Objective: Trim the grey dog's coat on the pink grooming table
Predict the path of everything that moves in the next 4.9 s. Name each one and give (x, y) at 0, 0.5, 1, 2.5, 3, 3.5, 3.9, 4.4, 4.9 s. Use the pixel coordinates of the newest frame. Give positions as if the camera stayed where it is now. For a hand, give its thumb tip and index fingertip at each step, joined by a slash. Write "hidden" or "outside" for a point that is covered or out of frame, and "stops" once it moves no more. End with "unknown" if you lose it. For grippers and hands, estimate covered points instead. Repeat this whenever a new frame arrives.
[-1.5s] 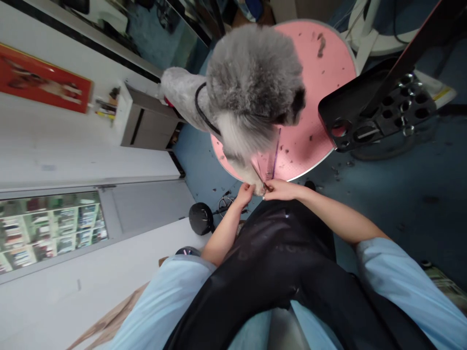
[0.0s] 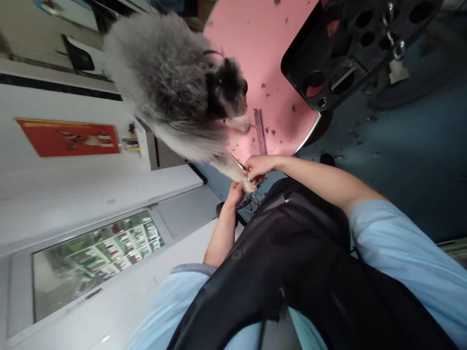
grey dog: (179, 89) (168, 88) (163, 85) (175, 87) (182, 88) (188, 88) (187, 88) (178, 85) (152, 85)
steel grooming scissors: (243, 168) (243, 165) (239, 163) (247, 166) (261, 177) (264, 171) (252, 168) (247, 168) (234, 165)
right hand: (247, 183)/(247, 180) (245, 180)/(246, 176) (242, 179)/(244, 177) (253, 182)/(252, 178) (271, 192)/(266, 188) (272, 188)/(270, 186) (260, 184)/(259, 179) (253, 185)/(254, 182) (242, 184)/(244, 183)

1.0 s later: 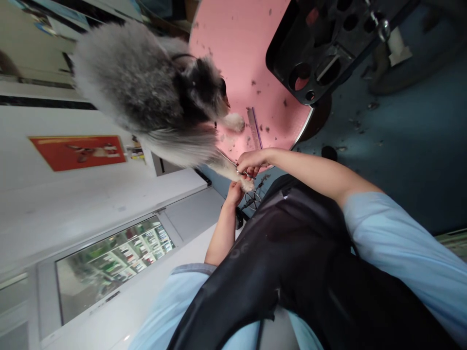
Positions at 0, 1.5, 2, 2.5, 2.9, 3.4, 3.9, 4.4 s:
grey dog: (153, 93) (166, 94) (173, 94) (179, 94) (178, 94) (169, 91) (142, 95) (145, 101)
steel grooming scissors: (235, 164) (244, 166) (258, 177) (261, 170) (249, 167) (244, 168) (231, 166) (234, 166)
right hand: (239, 180)/(241, 178) (250, 182)/(250, 177) (269, 191)/(264, 187) (271, 186)/(269, 185) (258, 183)/(257, 178) (252, 184)/(252, 182) (240, 185)/(241, 183) (240, 180)/(241, 177)

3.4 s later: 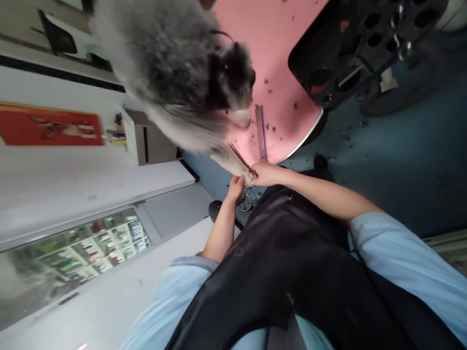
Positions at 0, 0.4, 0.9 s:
grey dog: (179, 74) (151, 71) (152, 78)
steel grooming scissors: (246, 165) (234, 161) (238, 161)
right hand: (252, 182)/(252, 180) (241, 181)/(243, 180) (242, 176)/(244, 173)

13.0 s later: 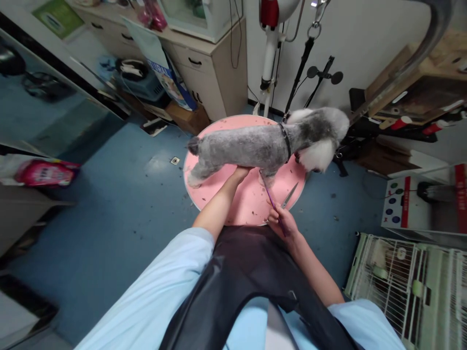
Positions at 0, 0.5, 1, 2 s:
grey dog: (263, 146) (263, 142) (263, 138) (257, 135)
steel grooming scissors: (290, 195) (290, 195) (280, 180) (271, 173)
purple metal comb: (269, 193) (259, 198) (252, 200) (252, 200)
right hand: (271, 204)/(268, 203) (265, 210)/(263, 209) (289, 181)/(288, 194) (280, 173)/(277, 175)

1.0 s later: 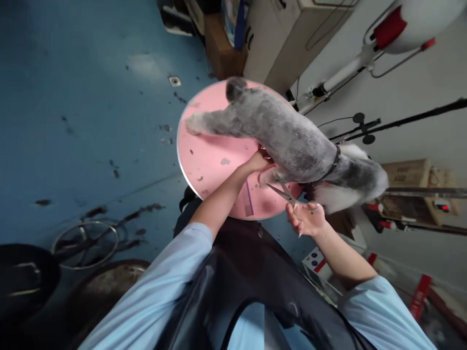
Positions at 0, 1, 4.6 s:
steel grooming scissors: (287, 195) (288, 184) (236, 198)
right hand: (297, 202)/(283, 212) (297, 191)/(290, 190) (239, 201)/(245, 196)

